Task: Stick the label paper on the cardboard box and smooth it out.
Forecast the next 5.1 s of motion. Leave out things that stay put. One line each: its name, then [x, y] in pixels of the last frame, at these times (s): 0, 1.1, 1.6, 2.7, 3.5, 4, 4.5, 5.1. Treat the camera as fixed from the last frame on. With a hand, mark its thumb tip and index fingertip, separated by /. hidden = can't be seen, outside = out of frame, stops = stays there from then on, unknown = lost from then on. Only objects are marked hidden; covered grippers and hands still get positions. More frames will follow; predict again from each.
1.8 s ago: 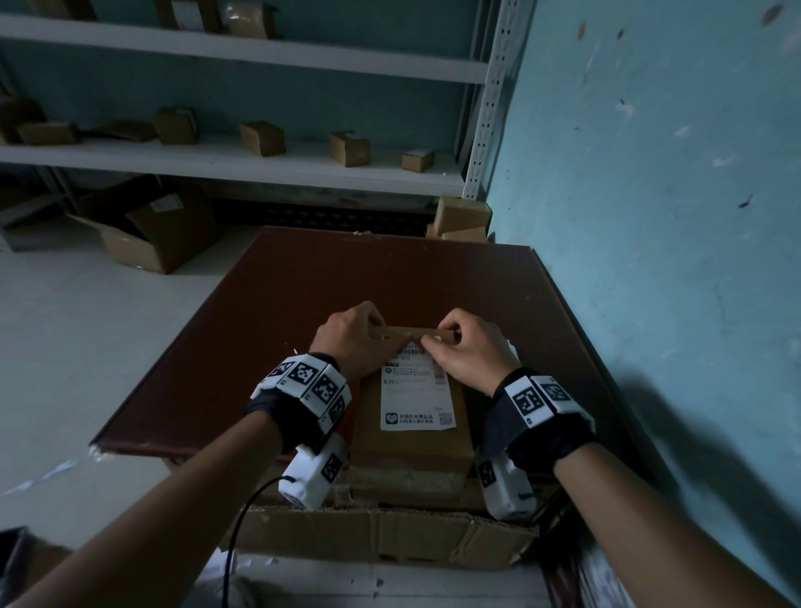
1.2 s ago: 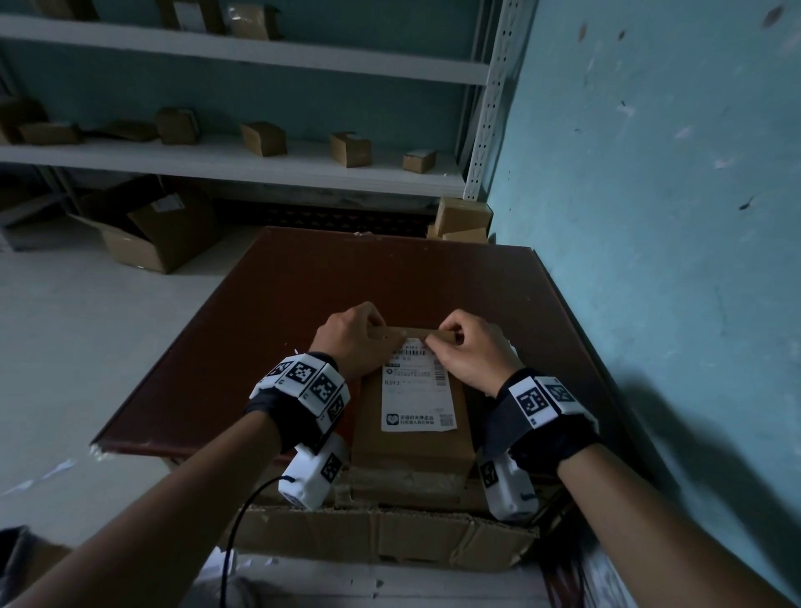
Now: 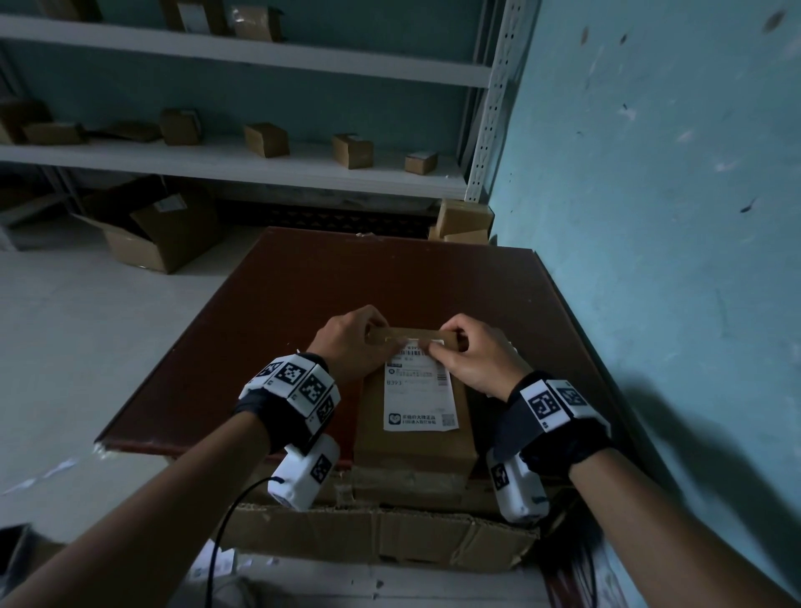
brown cardboard box with white shipping label: [416, 404] [415, 392] [412, 388] [415, 385] [413, 379] [413, 372] stops
left hand: [405, 336]/[388, 325] [402, 338]/[385, 311] [412, 348]/[383, 300] [405, 348]/[379, 300] [412, 363]/[387, 308] [406, 356]/[378, 302] [407, 374]/[394, 306] [392, 374]/[391, 307]
right hand: [424, 341]/[437, 340] [430, 333]/[444, 309] [422, 344]/[449, 301] [427, 352]/[446, 310] [422, 372]/[447, 303] [431, 358]/[448, 300] [425, 375]/[441, 303] [433, 375]/[444, 306]

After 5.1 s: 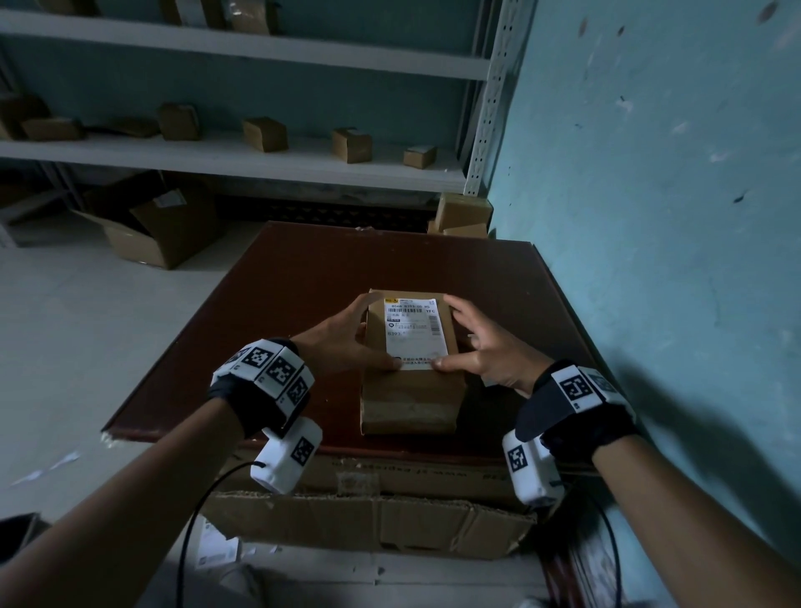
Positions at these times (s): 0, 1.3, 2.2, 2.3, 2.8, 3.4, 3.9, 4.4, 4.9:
brown cardboard box with white shipping label: [411, 362] [411, 376] [413, 387] stops
left hand: [392, 364]/[390, 299] [411, 349]/[381, 290] [412, 340]/[384, 292] [412, 341]/[385, 293] [412, 338]/[387, 296] [413, 334]/[385, 298] [415, 331]/[386, 297] [417, 328]/[385, 297] [410, 326]/[385, 295]
right hand: [432, 365]/[442, 298] [421, 350]/[448, 296] [422, 344]/[446, 312] [421, 345]/[445, 316] [423, 342]/[448, 323] [423, 337]/[449, 323] [422, 332]/[450, 320] stops

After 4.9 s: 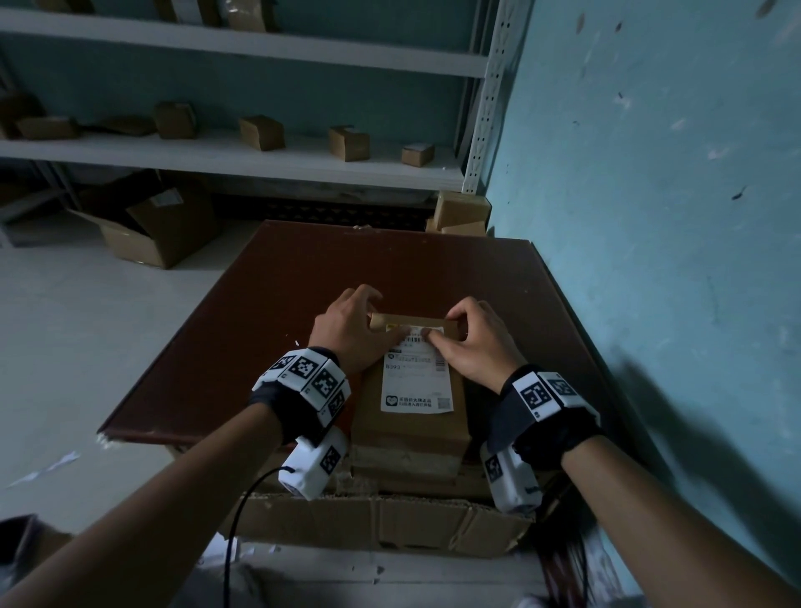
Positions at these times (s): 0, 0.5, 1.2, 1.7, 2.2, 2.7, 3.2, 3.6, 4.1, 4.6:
brown cardboard box with white shipping label: [411, 392] [414, 379] stops
left hand: [408, 325]/[382, 294] [411, 330]/[381, 290] [410, 341]/[383, 289] [412, 372]/[385, 294] [409, 385]/[388, 298] [416, 364]/[397, 304] [412, 368]/[394, 304] [411, 368]/[395, 304] [406, 378]/[398, 304] [408, 382]/[396, 306]
right hand: [424, 329]/[447, 320] [423, 329]/[451, 299] [424, 334]/[458, 289] [429, 377]/[451, 304] [438, 381]/[455, 305] [433, 357]/[441, 309] [435, 367]/[442, 307] [435, 370]/[443, 308] [436, 378]/[444, 306] [437, 382]/[443, 307]

